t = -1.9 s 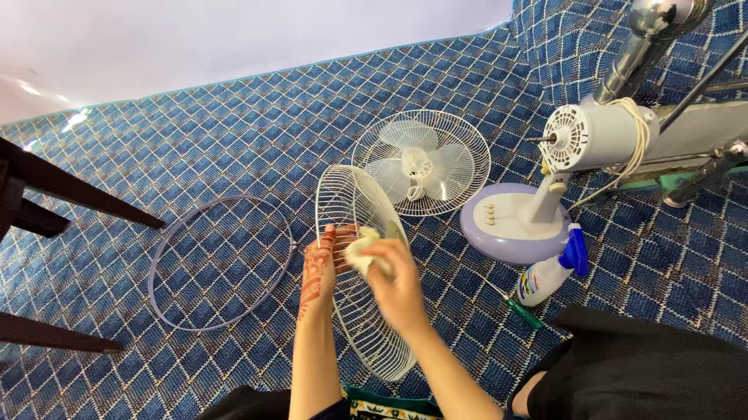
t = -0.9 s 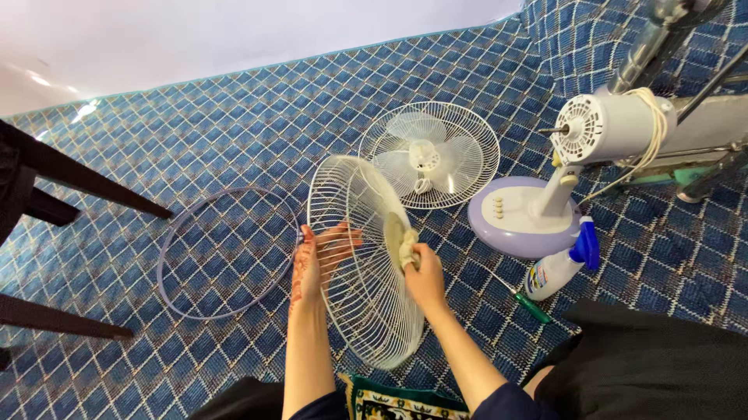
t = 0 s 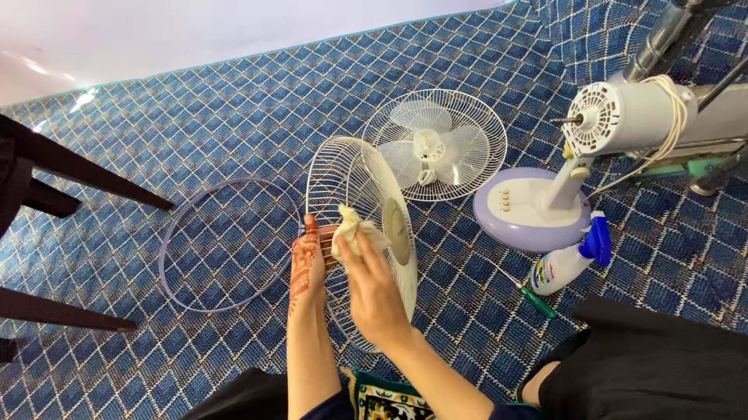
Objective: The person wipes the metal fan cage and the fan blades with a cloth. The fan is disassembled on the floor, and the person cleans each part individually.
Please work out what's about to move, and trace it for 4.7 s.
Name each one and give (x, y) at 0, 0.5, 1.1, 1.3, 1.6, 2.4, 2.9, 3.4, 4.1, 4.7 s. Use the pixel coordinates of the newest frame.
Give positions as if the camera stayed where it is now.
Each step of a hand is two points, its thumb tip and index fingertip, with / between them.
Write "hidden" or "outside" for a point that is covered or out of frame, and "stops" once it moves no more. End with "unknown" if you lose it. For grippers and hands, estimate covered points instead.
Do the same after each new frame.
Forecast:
white wire fan cage with olive center badge: (365, 240) (369, 237) (379, 233) (371, 240) (363, 239) (377, 234) (380, 237) (372, 235) (353, 249) (352, 251)
pale yellow cloth: (353, 232) (361, 222) (379, 220) (366, 230) (403, 228) (354, 236) (417, 229) (403, 220) (371, 247) (391, 243)
left hand: (305, 213)/(344, 229) (319, 213)/(354, 229) (345, 232)/(366, 244) (306, 225)/(346, 227) (307, 224)/(343, 226) (330, 226)/(353, 232) (343, 221)/(374, 224) (329, 225)/(361, 225) (299, 232)/(333, 238) (301, 227)/(330, 247)
right hand: (356, 275)/(346, 244) (376, 267)/(363, 230) (391, 253)/(381, 227) (365, 266)/(362, 245) (395, 244)/(396, 229) (359, 266)/(348, 248) (410, 244)/(411, 230) (401, 247)/(402, 227) (370, 270)/(368, 253) (386, 268)/(386, 255)

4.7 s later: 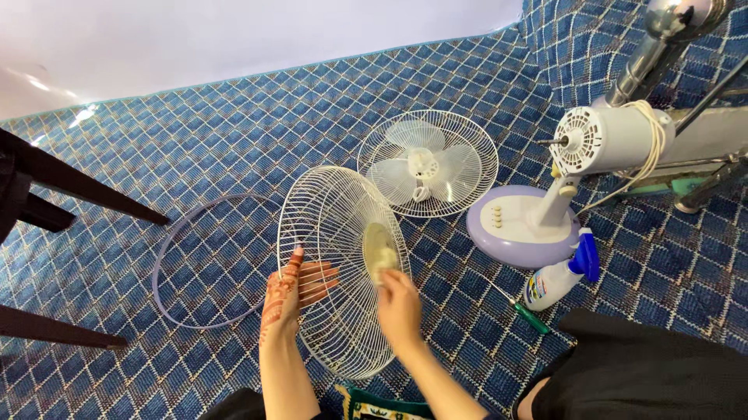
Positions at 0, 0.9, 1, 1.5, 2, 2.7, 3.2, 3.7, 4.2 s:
white wire fan cage with olive center badge: (346, 270) (343, 268) (345, 265) (340, 271) (339, 271) (362, 260) (383, 271) (383, 269) (393, 268)
pale yellow cloth: (385, 261) (384, 274) (380, 270) (397, 273) (396, 263) (436, 220) (374, 195) (371, 195) (386, 192)
left hand: (297, 247)/(325, 266) (324, 222)/(261, 221) (335, 218)/(268, 214) (321, 227)/(260, 232) (321, 230)/(267, 237) (278, 226)/(276, 238) (346, 201)/(344, 202) (347, 195)/(346, 200) (366, 196)/(365, 201)
right hand: (380, 286)/(380, 272) (378, 299)/(380, 287) (369, 289)/(370, 273) (387, 289)/(389, 276) (388, 280)/(394, 261) (437, 234)/(447, 209) (388, 215)/(372, 188) (380, 213)/(362, 187) (390, 184)/(383, 185)

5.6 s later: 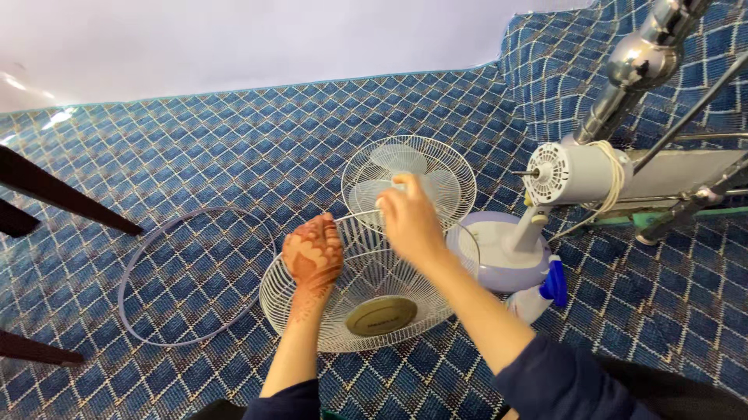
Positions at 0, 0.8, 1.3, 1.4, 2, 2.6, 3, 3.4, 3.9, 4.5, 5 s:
white wire fan cage with olive center badge: (369, 283) (365, 277) (357, 271) (357, 269) (369, 278) (369, 280) (370, 284) (362, 279) (372, 284) (360, 281) (378, 278)
pale yellow cloth: (392, 196) (400, 226) (398, 191) (415, 188) (394, 206) (395, 203) (435, 217) (398, 195) (378, 211) (395, 200) (372, 233)
left hand: (329, 215)/(329, 220) (306, 217)/(307, 224) (315, 206)/(310, 221) (317, 203)/(315, 221) (339, 205)/(339, 213) (326, 208)/(325, 226) (317, 216)/(319, 222) (297, 218)/(299, 222) (317, 221)/(317, 224) (341, 219)/(339, 217) (351, 210)/(348, 211)
right hand: (386, 199)/(386, 198) (407, 226)/(394, 208) (397, 186)/(390, 189) (411, 170)/(394, 170) (389, 200)/(389, 209) (397, 194)/(399, 205) (440, 205)/(437, 207) (408, 214)/(413, 201) (383, 206)/(385, 205) (385, 199)/(392, 188) (359, 235)/(370, 211)

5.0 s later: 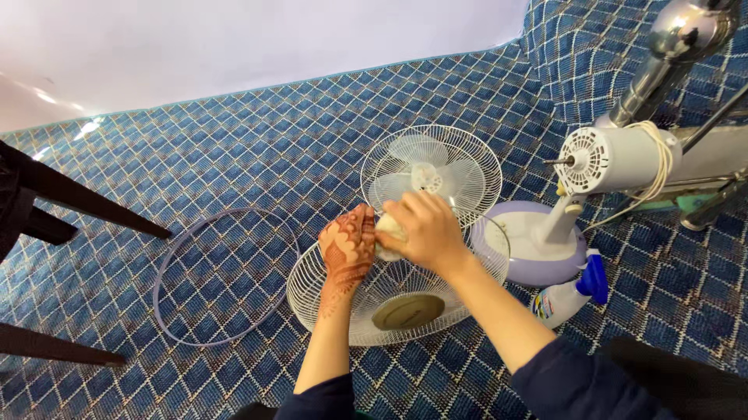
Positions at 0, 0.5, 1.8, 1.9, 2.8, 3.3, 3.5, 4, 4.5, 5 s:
white wire fan cage with olive center badge: (397, 278) (389, 277) (389, 278) (391, 279) (378, 275) (386, 278) (385, 278) (392, 283) stops
pale yellow cloth: (390, 233) (383, 219) (408, 227) (404, 222) (438, 212) (412, 246) (409, 232) (392, 222) (387, 234) (393, 217)
left hand: (367, 210)/(364, 211) (365, 208)/(358, 220) (358, 213)/(356, 215) (358, 213)/(355, 215) (345, 215)/(348, 215) (352, 218)/(349, 220) (362, 223)/(357, 220) (367, 219)/(364, 225) (348, 209)/(346, 219) (358, 211)/(356, 223)
right hand: (377, 236)/(387, 210) (390, 223)/(384, 200) (415, 213)/(408, 206) (411, 221)/(409, 209) (455, 173)/(454, 183) (417, 200)/(421, 196) (413, 192)/(420, 177) (387, 222)/(389, 208) (394, 234)/(386, 207) (398, 207)/(390, 198)

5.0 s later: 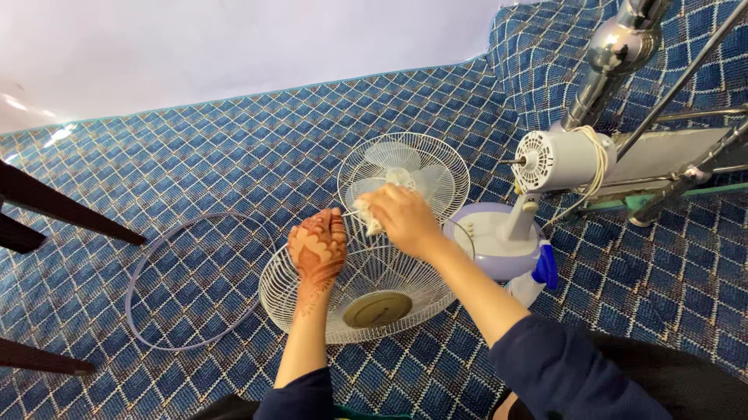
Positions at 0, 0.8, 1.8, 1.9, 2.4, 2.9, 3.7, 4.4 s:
pale yellow cloth: (368, 215) (382, 224) (405, 198) (406, 217) (403, 214) (398, 215) (396, 223) (398, 207)
left hand: (336, 210)/(335, 222) (312, 209)/(313, 217) (314, 207)/(316, 221) (312, 207)/(314, 225) (310, 206)/(312, 218) (311, 210)/(312, 219) (308, 211)/(307, 217) (312, 210)/(313, 221)
right hand: (373, 205)/(366, 197) (396, 215)/(389, 206) (411, 193)/(401, 197) (408, 208)/(401, 207) (415, 195)/(414, 209) (398, 212)/(399, 212) (395, 236)/(399, 214) (397, 216)/(400, 200)

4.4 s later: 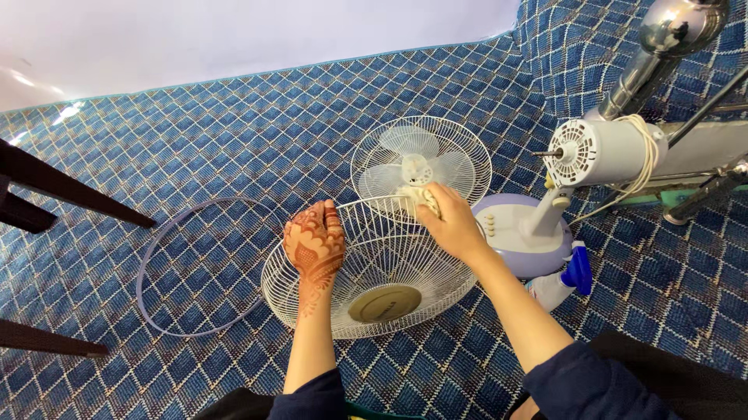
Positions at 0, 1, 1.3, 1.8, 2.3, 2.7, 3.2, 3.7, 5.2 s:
white wire fan cage with olive center badge: (373, 268) (353, 261) (353, 262) (354, 265) (357, 264) (360, 266) (346, 275) (360, 269) (351, 267)
pale yellow cloth: (418, 199) (394, 241) (401, 190) (389, 243) (358, 185) (367, 197) (405, 320) (352, 200) (394, 284)
left hand: (327, 201)/(327, 212) (296, 195)/(298, 202) (298, 197)/(303, 213) (306, 193)/(311, 210) (315, 192)/(319, 212) (315, 196)/(320, 215) (288, 211)/(291, 224) (318, 202)/(319, 208) (301, 203)/(306, 219)
right hand: (417, 209)/(420, 192) (388, 263)/(382, 241) (402, 215)/(394, 197) (389, 268)/(381, 245) (367, 234)/(343, 191) (371, 232)/(356, 205) (417, 303)/(417, 301) (353, 231)/(354, 196) (390, 316)/(380, 283)

